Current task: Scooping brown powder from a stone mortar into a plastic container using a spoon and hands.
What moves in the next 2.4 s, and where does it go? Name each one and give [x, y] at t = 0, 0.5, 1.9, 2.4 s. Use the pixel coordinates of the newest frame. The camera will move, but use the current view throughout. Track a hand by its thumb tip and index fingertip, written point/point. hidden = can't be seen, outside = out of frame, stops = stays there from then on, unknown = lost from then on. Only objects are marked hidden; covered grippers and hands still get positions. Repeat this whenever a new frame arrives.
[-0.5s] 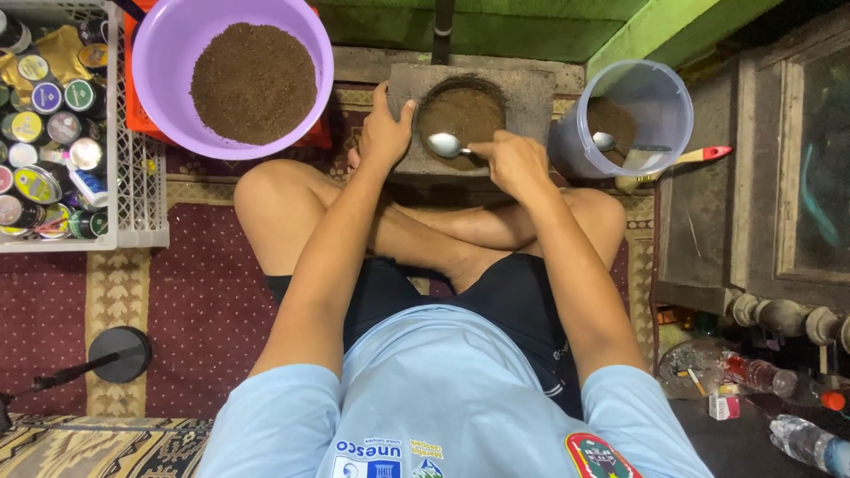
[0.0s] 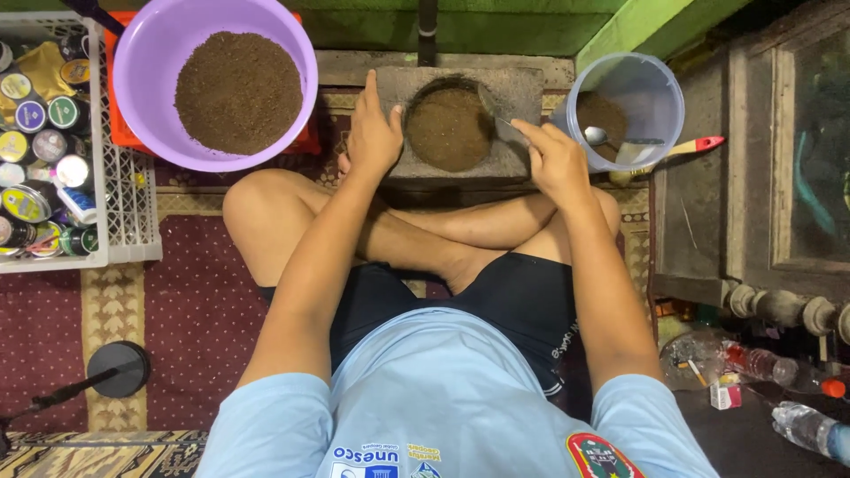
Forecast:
metal spoon: [505, 119] [527, 114] [502, 101] [512, 109]
left hand: [396, 106]/[370, 72] [392, 113]/[386, 67] [410, 37]/[408, 38] [438, 20]/[416, 7]
right hand: [539, 148]/[516, 121] [541, 137]/[537, 126] [534, 70]/[527, 76] [563, 76]/[534, 93]

